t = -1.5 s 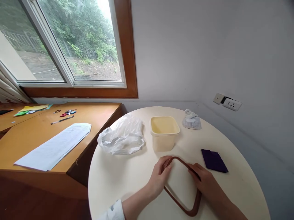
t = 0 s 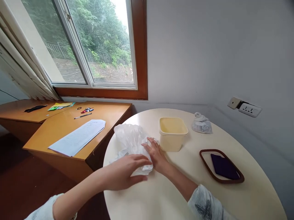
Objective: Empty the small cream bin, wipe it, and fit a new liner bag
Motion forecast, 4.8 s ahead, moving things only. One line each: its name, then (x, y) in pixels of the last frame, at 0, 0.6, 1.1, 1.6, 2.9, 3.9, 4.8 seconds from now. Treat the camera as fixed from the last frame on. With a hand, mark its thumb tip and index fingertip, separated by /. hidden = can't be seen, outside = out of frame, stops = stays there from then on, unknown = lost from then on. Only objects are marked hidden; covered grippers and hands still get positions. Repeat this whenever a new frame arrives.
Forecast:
white plastic liner bag: (133, 147) (138, 156) (140, 159) (144, 155) (164, 176) (172, 187) (158, 169)
left hand: (146, 176)/(153, 166) (133, 148)/(136, 141) (135, 148)/(138, 141) (136, 156)/(136, 138) (153, 177)/(146, 181) (134, 149)/(137, 151) (134, 138)/(134, 140)
right hand: (146, 159)/(142, 145) (181, 159)/(175, 155) (145, 176)/(135, 173) (189, 163)/(182, 163) (182, 160)/(172, 160) (192, 161)/(186, 156) (176, 190)/(171, 186)

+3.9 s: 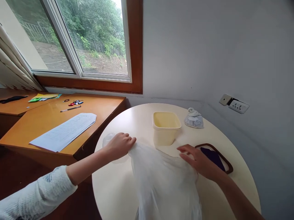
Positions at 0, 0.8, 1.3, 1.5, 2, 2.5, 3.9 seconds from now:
white plastic liner bag: (163, 180) (150, 164) (200, 115) (215, 106) (215, 102) (186, 115) (169, 129)
left hand: (126, 144)/(129, 146) (125, 132)/(126, 135) (138, 111)/(143, 105) (165, 119)/(163, 99) (168, 123)/(165, 124) (175, 123)/(171, 115) (153, 118)/(147, 124)
right hand: (183, 155)/(178, 150) (166, 184)/(161, 180) (241, 127)/(238, 116) (253, 105)/(249, 96) (240, 91)/(234, 87) (185, 106)/(183, 108) (209, 115)/(206, 113)

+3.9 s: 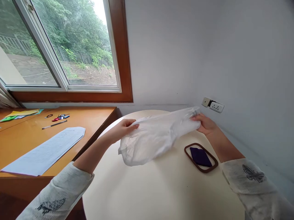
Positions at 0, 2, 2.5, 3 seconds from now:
white plastic liner bag: (156, 134) (152, 143) (154, 147) (153, 149)
left hand: (140, 126)/(136, 132) (139, 126)/(135, 118) (156, 147)/(151, 132) (149, 138)/(147, 122)
right hand: (189, 119)/(186, 117) (174, 126)/(177, 120) (158, 145)/(161, 132) (175, 130)/(175, 123)

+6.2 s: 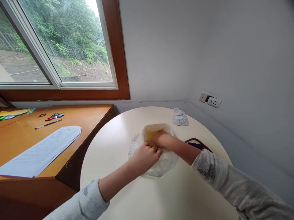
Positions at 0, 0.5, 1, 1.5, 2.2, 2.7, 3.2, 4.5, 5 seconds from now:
white plastic liner bag: (155, 153) (157, 154) (155, 154) (153, 151) (153, 149) (149, 151) stops
left hand: (152, 153)/(154, 156) (148, 149)/(153, 149) (148, 143)/(152, 137) (149, 147)/(133, 125) (140, 135)/(142, 131) (134, 130)/(134, 131) (132, 135)/(129, 139) (130, 135)/(126, 138) (128, 134)/(125, 138)

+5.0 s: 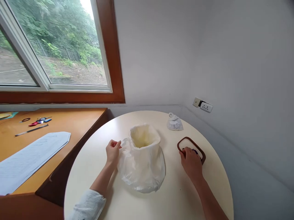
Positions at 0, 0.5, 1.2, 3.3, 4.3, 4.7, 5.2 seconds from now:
brown bin rim ring: (191, 151) (184, 140) (165, 131) (144, 135) stops
left hand: (121, 141)/(117, 145) (120, 140)/(116, 146) (114, 121)/(119, 124) (130, 132)/(133, 133) (140, 142)/(135, 130) (140, 142)/(134, 129) (140, 145)/(135, 131)
right hand: (181, 152)/(183, 155) (178, 151)/(179, 148) (175, 141)/(172, 138) (160, 136)/(150, 126) (164, 140)/(151, 127) stops

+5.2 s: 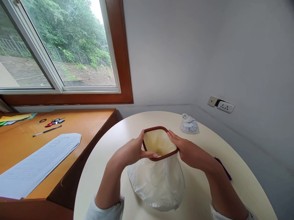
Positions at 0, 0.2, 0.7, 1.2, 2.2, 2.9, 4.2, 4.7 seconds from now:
small cream bin: (160, 153) (160, 153) (158, 153) (174, 171) (218, 149) (221, 152) hidden hidden
brown bin rim ring: (160, 143) (160, 143) (158, 142) (173, 156) (221, 133) (223, 137) (171, 163) (173, 161)
white plastic liner bag: (157, 174) (157, 174) (155, 174) (181, 212) (210, 155) (211, 155) hidden hidden
left hand: (157, 154)/(148, 135) (158, 154)/(149, 135) (140, 146)/(145, 143) (201, 179)/(189, 168) (238, 154)/(228, 143) (138, 210)/(143, 180) unknown
right hand: (184, 149)/(167, 132) (184, 150)/(168, 132) (211, 153)/(197, 147) (224, 191)/(213, 175) (247, 202)/(229, 181) (168, 197)/(161, 176) (166, 184)/(168, 191) (172, 175)/(169, 182)

